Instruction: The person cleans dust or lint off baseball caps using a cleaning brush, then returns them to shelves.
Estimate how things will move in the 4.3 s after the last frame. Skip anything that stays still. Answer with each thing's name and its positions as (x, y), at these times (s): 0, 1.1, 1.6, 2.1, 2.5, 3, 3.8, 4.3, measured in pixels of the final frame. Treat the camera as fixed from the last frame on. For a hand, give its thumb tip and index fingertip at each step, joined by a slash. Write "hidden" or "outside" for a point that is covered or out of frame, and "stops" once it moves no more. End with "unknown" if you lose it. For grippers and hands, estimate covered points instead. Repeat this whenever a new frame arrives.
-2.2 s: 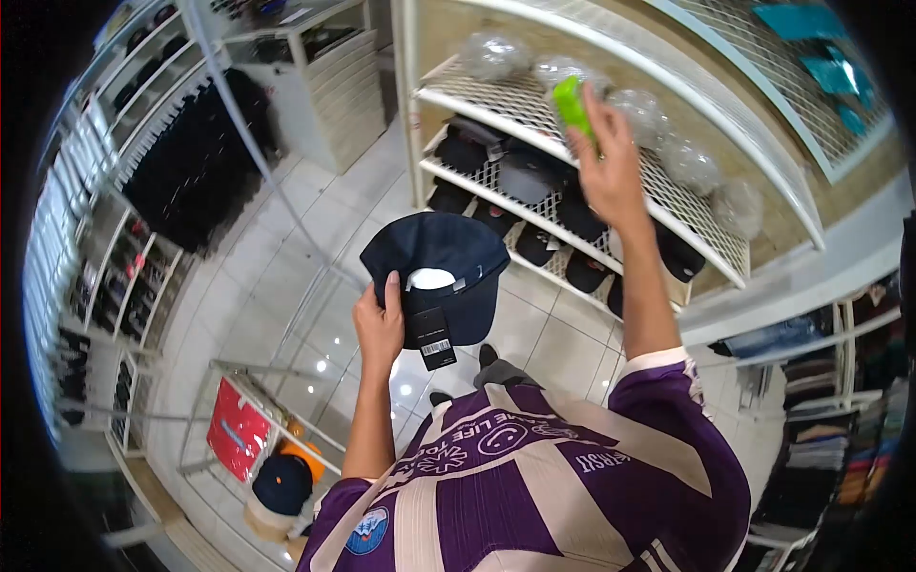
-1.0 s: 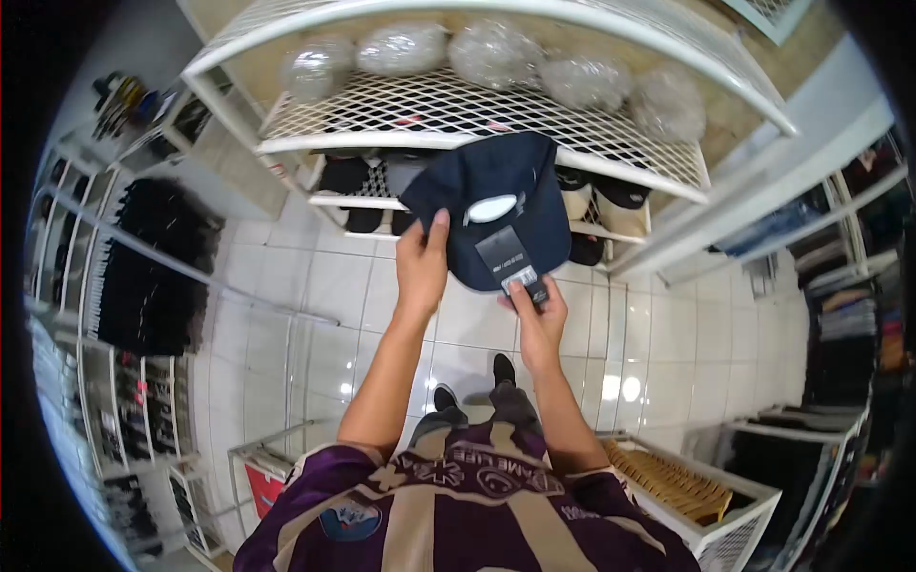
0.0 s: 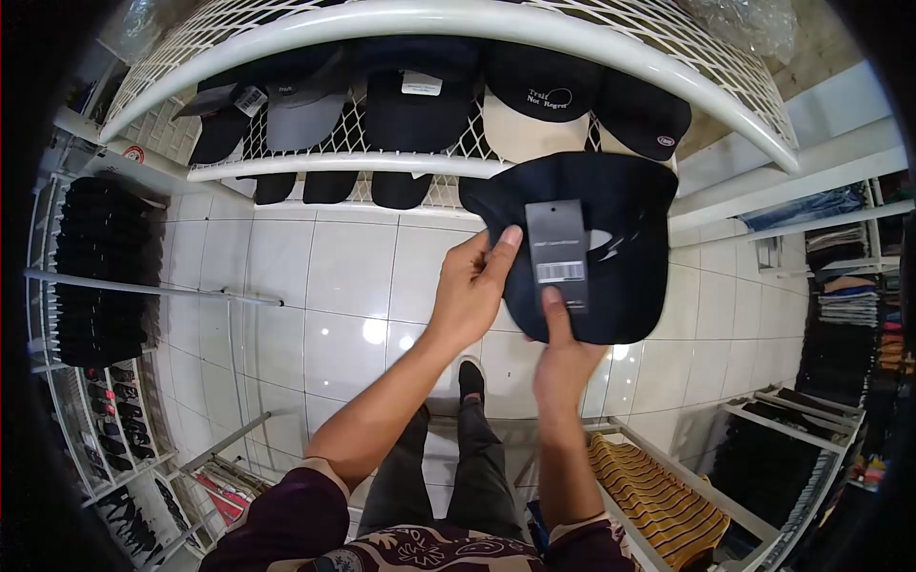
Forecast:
navy baseball cap with hang tag: (587, 243) (539, 53) (549, 51) hidden hidden hidden hidden hidden
left hand: (514, 234)/(511, 267) (528, 173)/(551, 147) (532, 181)/(549, 149) (427, 409)/(416, 383) (305, 535)/(299, 526) outside outside outside
right hand: (550, 290)/(569, 275) (582, 73)/(574, 51) (552, 88)/(569, 58) (435, 372)/(441, 337) (291, 524)/(271, 514) outside outside outside

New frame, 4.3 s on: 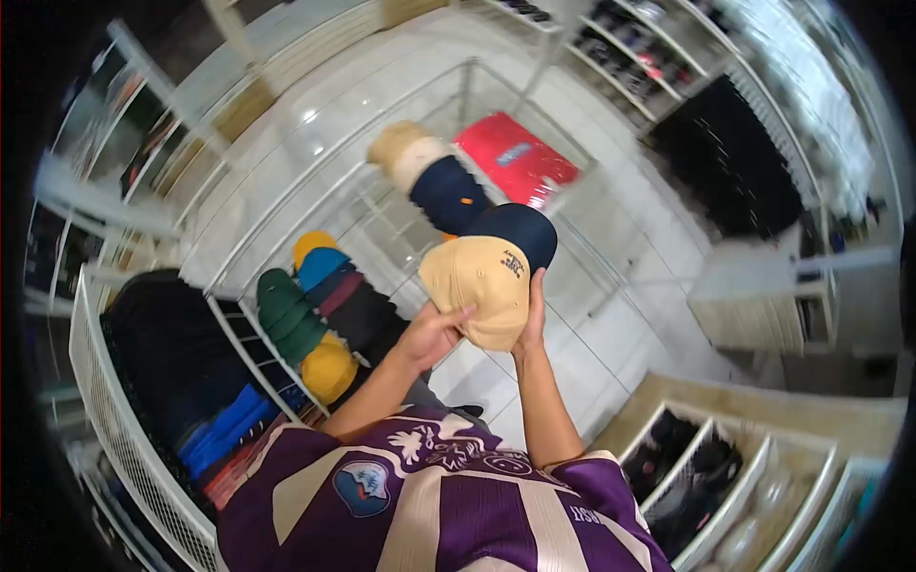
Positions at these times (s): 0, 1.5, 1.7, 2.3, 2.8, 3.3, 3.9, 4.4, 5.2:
green cleaning brush: hidden outside outside (603, 560) outside outside (607, 563) (639, 545) (631, 559)
tan baseball cap with navy brim: (488, 276) (664, 570) (656, 568) (594, 537) (587, 547) (599, 534) (600, 523) (620, 510) (621, 530)
left hand: (468, 305)/(477, 283) (698, 549)/(690, 553) (692, 553)/(681, 560) (619, 548)/(610, 537) (614, 555)/(602, 546) (630, 536)/(615, 533) (632, 536)/(622, 539) (660, 517)/(649, 524) (667, 525)/(661, 526)

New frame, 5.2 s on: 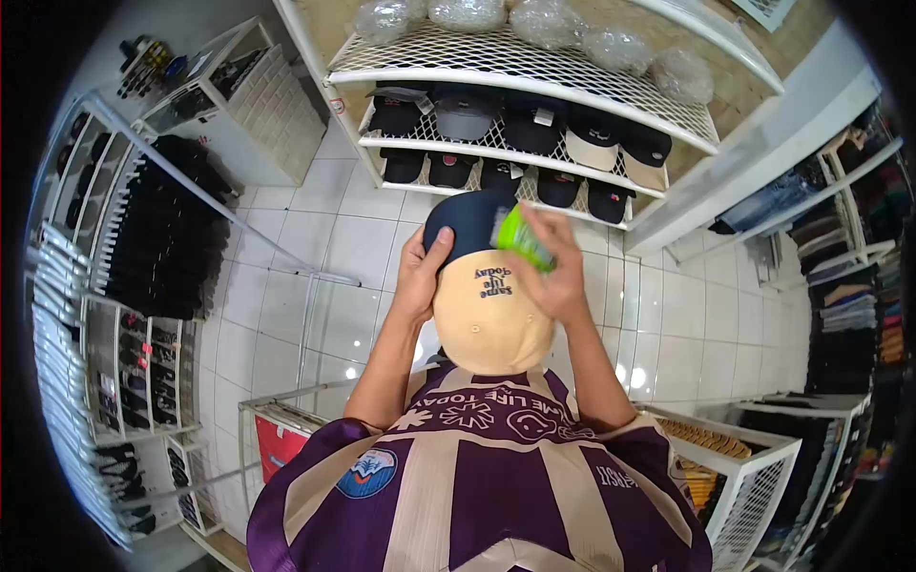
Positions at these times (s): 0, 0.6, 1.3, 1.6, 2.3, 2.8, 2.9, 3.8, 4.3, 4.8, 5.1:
green cleaning brush: (524, 239) (564, 250) (604, 243) (618, 247) (606, 258) (584, 293) (605, 258) (599, 260) (605, 276) (597, 271) (587, 285)
tan baseball cap with navy brim: (488, 285) (535, 337) (556, 325) (569, 334) (565, 326) (541, 330) (561, 333) (553, 351) (572, 337) (567, 339) (560, 338)
left hand: (451, 231)/(463, 219) (483, 291)/(495, 275) (523, 277)/(527, 260) (536, 283)/(541, 266) (515, 278)/(521, 260) (490, 281)/(507, 261) (518, 290)/(525, 273) (515, 305)/(523, 284) (537, 282)/(547, 270) (531, 280)/(556, 279) (518, 285)/(539, 289)
right hand: (506, 259)/(520, 206) (549, 266)/(562, 215) (586, 257)/(607, 210) (599, 265)/(622, 216) (590, 276)/(609, 227) (575, 305)/(584, 257) (591, 273)/(609, 227) (583, 278)/(604, 227) (588, 292)/(605, 242) (570, 302)/(578, 259) (574, 297)/(583, 256)

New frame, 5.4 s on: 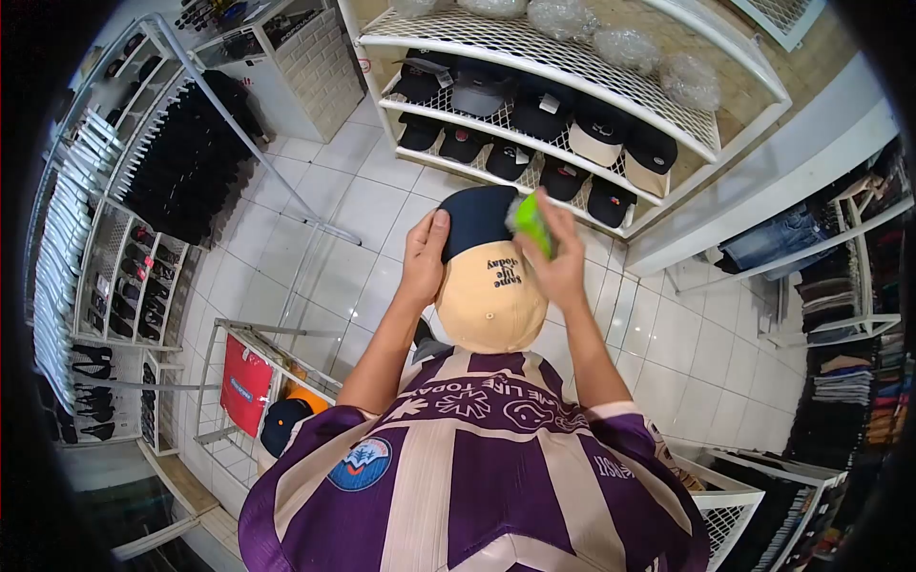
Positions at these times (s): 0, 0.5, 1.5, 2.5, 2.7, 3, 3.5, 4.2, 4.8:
green cleaning brush: (531, 225) (572, 250) (576, 222) (570, 216) (570, 231) (582, 232) (583, 249) (551, 220) (544, 212)
tan baseball cap with navy brim: (488, 272) (472, 221) (501, 247) (510, 251) (508, 247) (505, 247) (510, 246) (492, 254) (491, 262)
left hand: (443, 211)/(466, 220) (393, 196)/(423, 188) (456, 281)/(482, 263) (482, 286)/(496, 245) (478, 279)/(490, 240) (470, 277)/(472, 243) (460, 262)/(474, 246) (483, 221)/(498, 229) (481, 227)/(498, 229)
right hand: (512, 242)/(532, 195) (577, 241)/(561, 234) (547, 256)/(568, 206) (556, 224)/(575, 186) (566, 230)/(589, 191) (567, 242)/(589, 201) (589, 252)/(573, 215) (532, 233)/(557, 185) (534, 220)/(549, 187)

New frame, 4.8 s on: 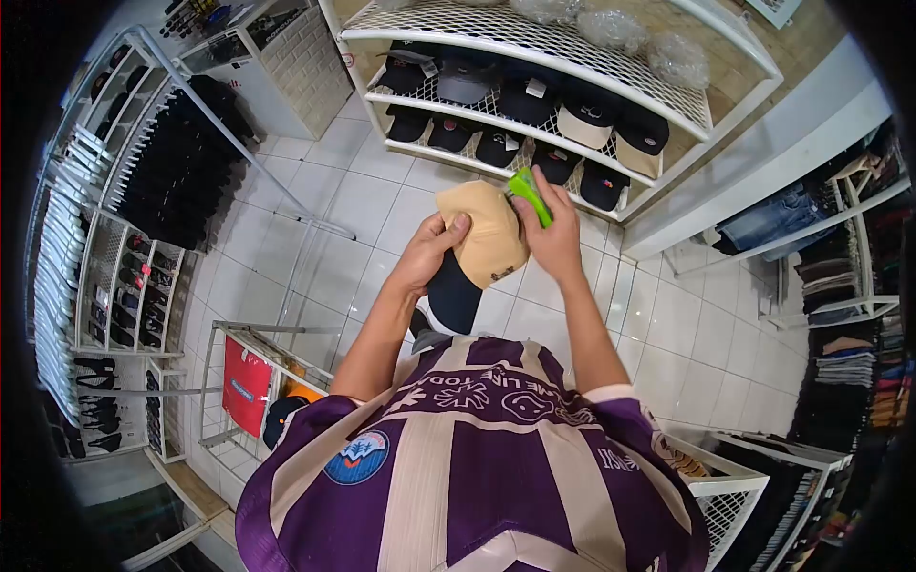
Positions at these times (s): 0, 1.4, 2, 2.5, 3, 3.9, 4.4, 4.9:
green cleaning brush: (530, 196) (387, 146) (302, 207) (316, 171) (343, 193) (415, 193) (433, 158) (395, 157)
tan baseball cap with navy brim: (477, 249) (345, 198) (265, 175) (261, 186) (296, 169) (321, 187) (358, 185) (403, 200)
left hand: (464, 214)/(482, 215) (318, 176)/(338, 170) (239, 173)/(261, 160) (224, 188)/(247, 173) (253, 177)/(278, 157) (276, 205)/(297, 185) (353, 194)/(347, 183) (398, 186)/(395, 176)
right hand: (519, 204)/(533, 170) (372, 158)/(385, 119) (303, 233)/(288, 199) (311, 178)/(317, 147) (346, 211)/(330, 169) (415, 164)/(390, 182) (415, 159)/(414, 152) (396, 170)/(377, 129)

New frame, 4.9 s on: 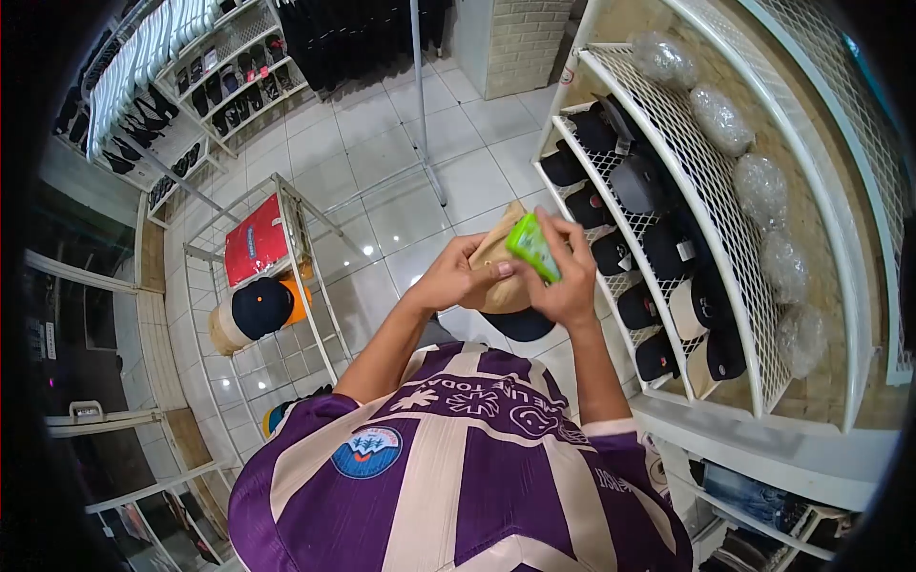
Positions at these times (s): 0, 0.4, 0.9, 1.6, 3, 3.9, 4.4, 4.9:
green cleaning brush: (532, 247) (561, 212) (502, 227) (542, 215) (519, 217) (512, 236) (568, 238) (560, 213)
tan baseball cap with navy brim: (505, 282) (511, 268) (497, 269) (491, 272) (497, 272) (490, 289) (506, 233) (522, 273)
left hand: (512, 270)/(517, 251) (511, 269)/(516, 250) (498, 249)/(503, 233) (489, 271)/(494, 254) (502, 276)/(510, 260) (502, 285)/(511, 266) (486, 269)/(494, 248) (523, 293)/(529, 282)
right hand: (522, 257)/(541, 209) (548, 218)/(573, 181) (498, 239)/(511, 185) (530, 224)/(544, 192) (507, 233)/(516, 191) (508, 247)/(515, 208) (560, 237)/(572, 207) (543, 224)/(561, 188)

